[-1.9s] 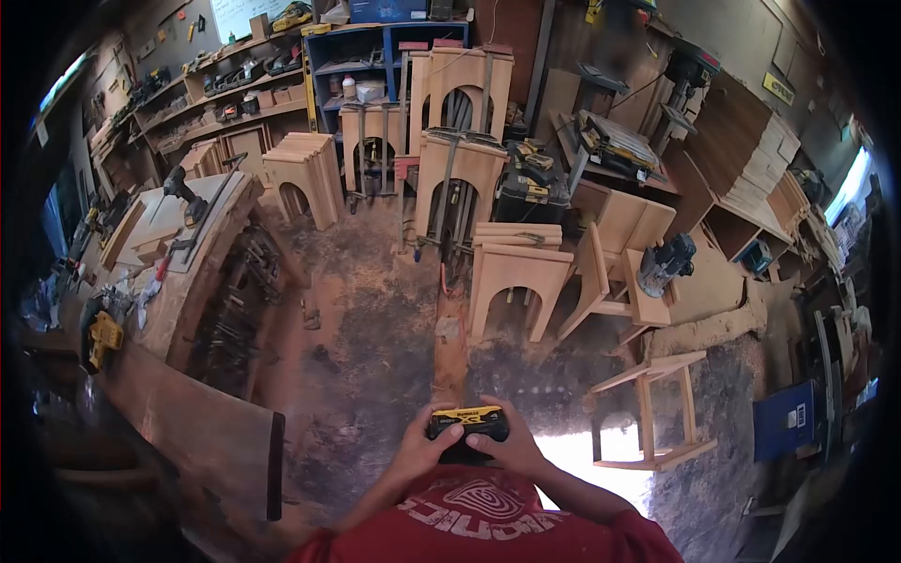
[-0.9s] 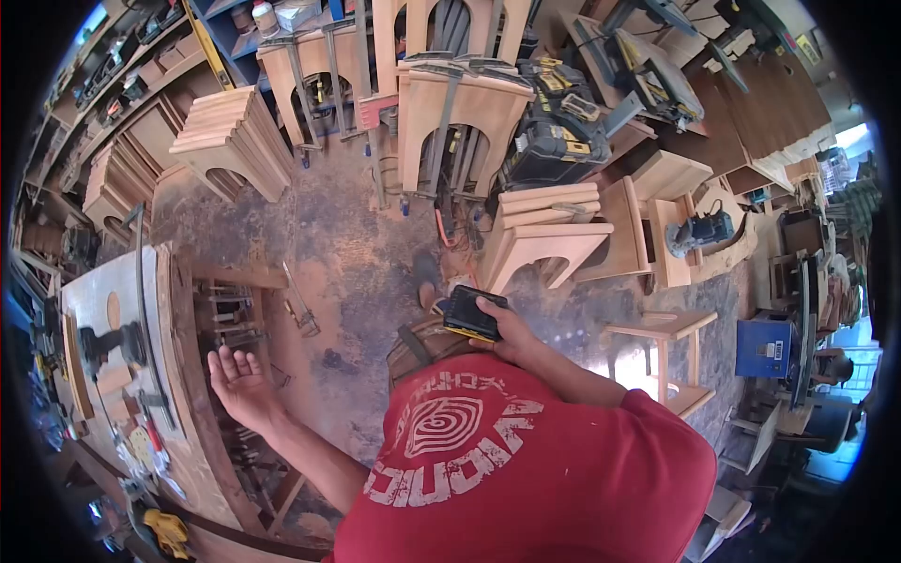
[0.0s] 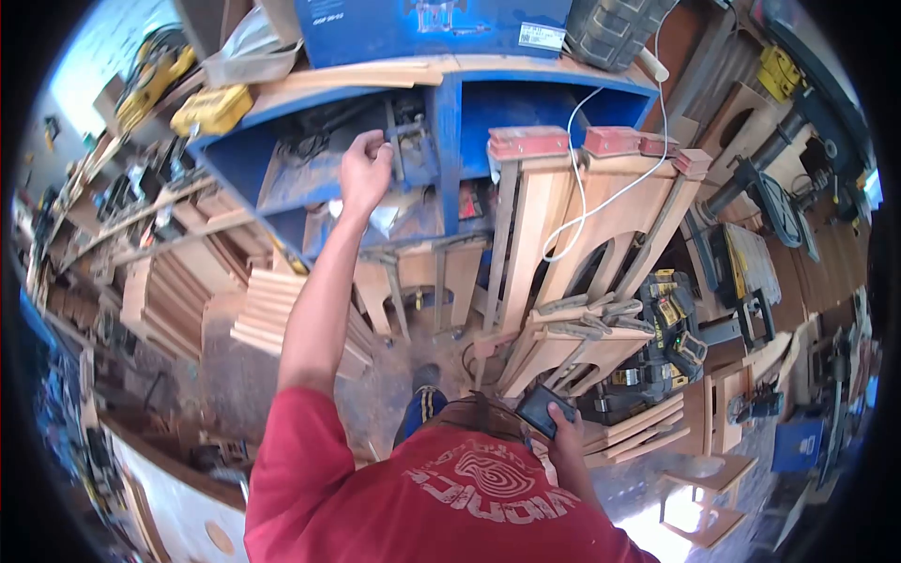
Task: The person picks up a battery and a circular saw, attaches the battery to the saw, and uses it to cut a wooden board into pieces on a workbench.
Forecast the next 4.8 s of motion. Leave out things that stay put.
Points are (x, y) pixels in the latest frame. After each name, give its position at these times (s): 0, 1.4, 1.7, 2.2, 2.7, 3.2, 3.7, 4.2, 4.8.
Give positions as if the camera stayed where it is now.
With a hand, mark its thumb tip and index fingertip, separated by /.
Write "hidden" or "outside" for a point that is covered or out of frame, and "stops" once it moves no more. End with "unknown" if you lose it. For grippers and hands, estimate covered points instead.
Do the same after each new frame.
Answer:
black and yellow DeWalt battery: (545, 410) (525, 397) (530, 400) (533, 442) (547, 452) (542, 475) (549, 471) (540, 497) (548, 464)
left hand: (387, 142)/(379, 134) (319, 162)/(304, 166) (347, 150)/(318, 134) (421, 102)/(403, 98) (419, 93)/(406, 84) (396, 98)/(379, 100) (420, 92)/(403, 88) unknown
right hand: (552, 404)/(556, 401) (535, 392)/(547, 394) (536, 397)/(552, 399) (541, 442)/(548, 448) (554, 452)/(564, 457) (553, 477)/(553, 482) (560, 475)/(562, 480) (551, 500)/(550, 506) (559, 469)/(562, 472)

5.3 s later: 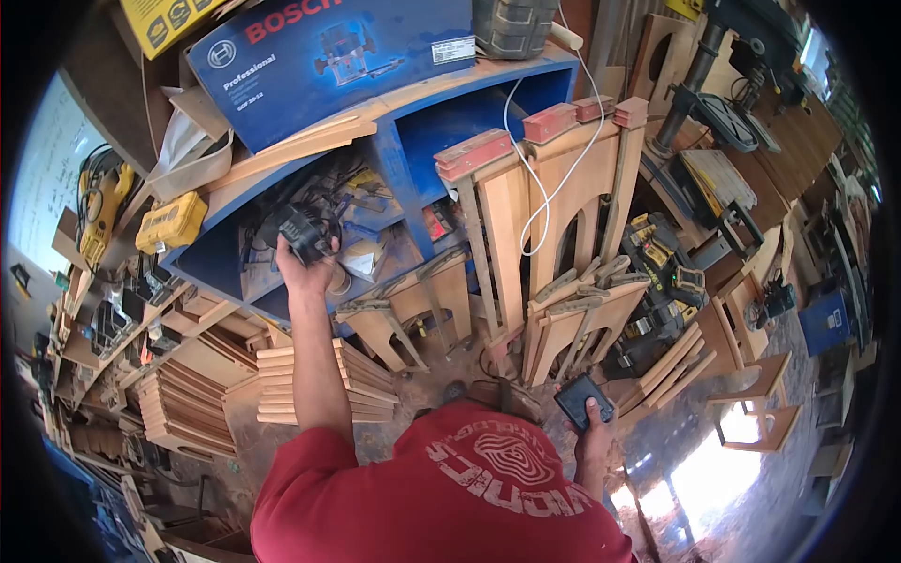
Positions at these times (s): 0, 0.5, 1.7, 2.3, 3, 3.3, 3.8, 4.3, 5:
black and yellow DeWalt battery: (583, 403) (562, 392) (543, 395) (407, 321) (422, 332) (513, 403) (645, 462) (634, 482) (612, 484)
black corded battery charger: (304, 232) (240, 287) (350, 179) (358, 204) (221, 390) (378, 421) (584, 485) (595, 463) (577, 481)
left hand: (284, 227)/(303, 214) (217, 280)/(238, 231) (345, 154)/(344, 157) (373, 209)/(357, 179) (189, 394)/(177, 343) (366, 414)/(345, 377) (587, 486)/(582, 442) (591, 474)/(583, 435) (567, 506)/(578, 460)
right hand: (594, 398)/(600, 397) (570, 395)/(578, 382) (566, 393)/(545, 376) (408, 319)/(408, 291) (437, 322)/(422, 304) (546, 409)/(503, 342) (655, 483)/(651, 430) (639, 502)/(643, 451) (641, 477)/(618, 441)

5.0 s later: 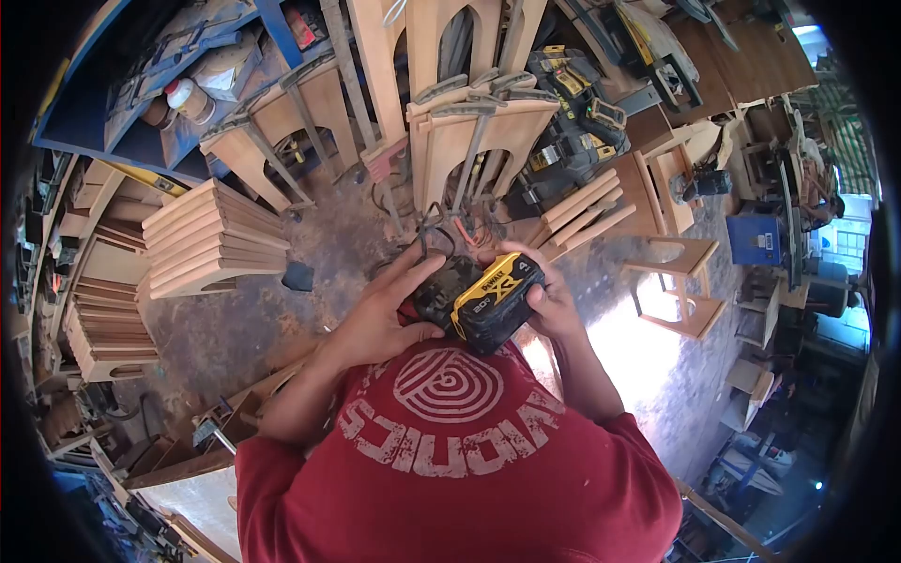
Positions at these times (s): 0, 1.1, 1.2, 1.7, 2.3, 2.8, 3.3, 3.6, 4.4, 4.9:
black and yellow DeWalt battery: (497, 301) (516, 326) (510, 312) (496, 308) (596, 286) (605, 253) (624, 255) (662, 203) (617, 86) (616, 87)
black corded battery charger: (445, 291) (478, 299) (470, 289) (441, 289) (567, 242) (592, 221) (603, 238) (643, 191) (609, 86) (611, 95)
left hand: (436, 332)/(442, 258) (465, 364)/(488, 289) (463, 337)/(477, 247) (409, 313)/(432, 242) (365, 264)/(372, 241) (325, 252)/(327, 251) (237, 250)/(237, 246) (266, 250)/(261, 255) (476, 245)/(463, 257) (509, 205)/(495, 215)
right hand: (537, 292)/(502, 242) (567, 295)/(527, 262) (561, 277)/(508, 250) (550, 285)/(505, 255) (643, 293)/(625, 235) (642, 252)/(637, 237) (656, 245)/(645, 245) (682, 191)/(674, 195) (621, 61)/(618, 73) (626, 76)/(623, 83)

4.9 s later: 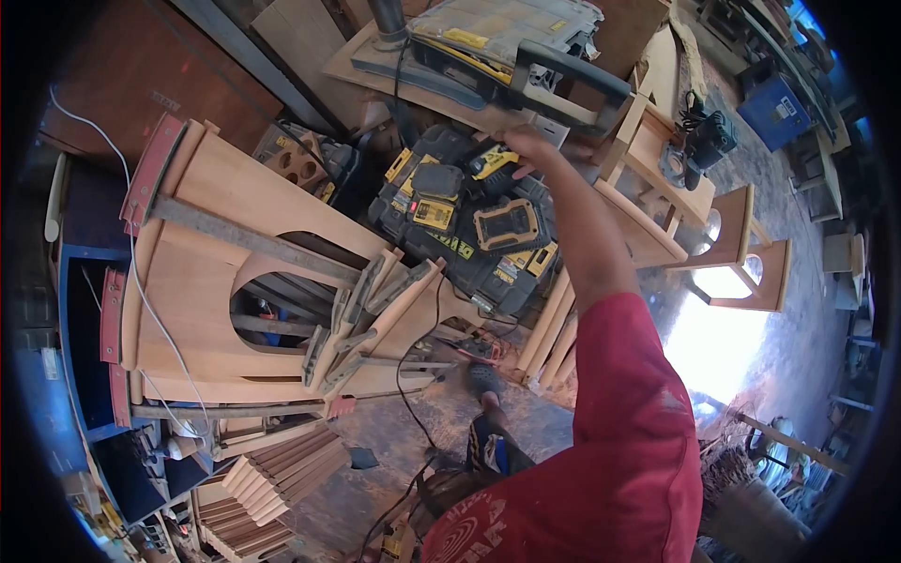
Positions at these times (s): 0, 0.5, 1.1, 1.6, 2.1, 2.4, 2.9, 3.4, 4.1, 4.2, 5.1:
black and yellow DeWalt battery: (493, 163) (485, 154) (481, 156) (477, 166) stops
black corded battery charger: (494, 182) (491, 176) (487, 174) (476, 183) (482, 187) (486, 189) hidden hidden hidden hidden hidden
right hand: (492, 139)/(501, 140) (509, 184)/(508, 139) (504, 183)/(492, 135) (495, 183)/(475, 140) unknown

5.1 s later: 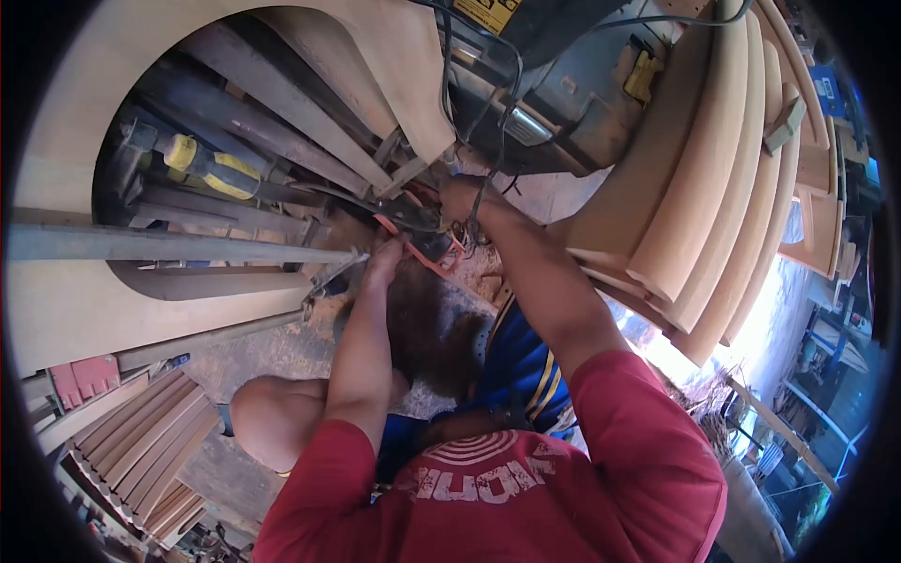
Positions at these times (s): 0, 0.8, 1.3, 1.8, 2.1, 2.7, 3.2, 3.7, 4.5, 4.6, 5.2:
orange and black power strip: (417, 234) (398, 271) (389, 274) (390, 281) (380, 294) (371, 302) (367, 319) (377, 326) (376, 318) (364, 329) (358, 351)
left hand: (407, 231)/(401, 220) (396, 254)/(392, 229) (415, 264)/(394, 236) (422, 266)/(393, 241) (417, 269)/(387, 248) (412, 267)/(384, 247) (362, 254)/(386, 242) (365, 249)/(395, 236) (371, 244)/(394, 231) (359, 247)/(388, 231) (349, 251)/(380, 239)
right hand: (449, 212)/(456, 206) (431, 243)/(437, 234) (422, 252)/(432, 244) (419, 270)/(429, 257) (408, 272)/(421, 260) (397, 275)/(411, 264) (409, 251)/(420, 247) (397, 266)/(415, 257) (404, 256)/(424, 247) (425, 262)/(444, 255) (416, 284)/(432, 272)

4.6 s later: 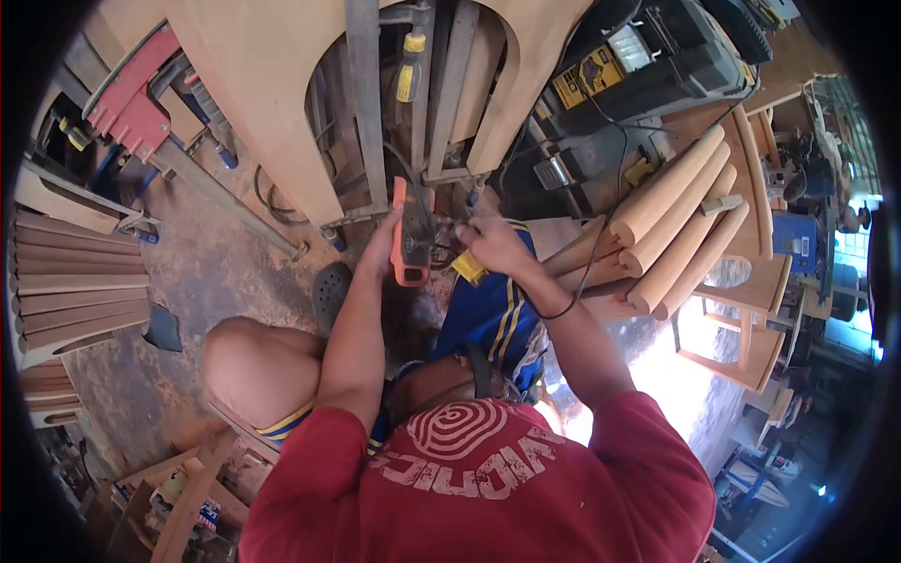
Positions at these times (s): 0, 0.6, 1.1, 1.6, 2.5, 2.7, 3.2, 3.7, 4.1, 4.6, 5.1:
orange and black power strip: (411, 232) (408, 233) (410, 237) (417, 233) (423, 215) (426, 217) (415, 236) (404, 239) (400, 252) (397, 243) (442, 236)
left hand: (399, 202)/(420, 207) (395, 198)/(417, 204) (398, 205)/(423, 211) (413, 218)/(419, 218) (433, 231)/(416, 223) (442, 237)/(422, 232) (424, 241)/(411, 242) (400, 238)/(384, 247) (380, 232)/(367, 244) (385, 230)/(366, 239) (442, 297)/(409, 274)
right hand: (453, 227)/(463, 233) (430, 247)/(442, 248) (418, 256)/(429, 247) (449, 258)/(453, 264) (520, 232)/(485, 236) (530, 244)/(489, 245) (507, 270)/(496, 258) (421, 255)/(429, 259) (413, 251)/(429, 253) (385, 285)/(386, 272) (432, 392)/(437, 371)

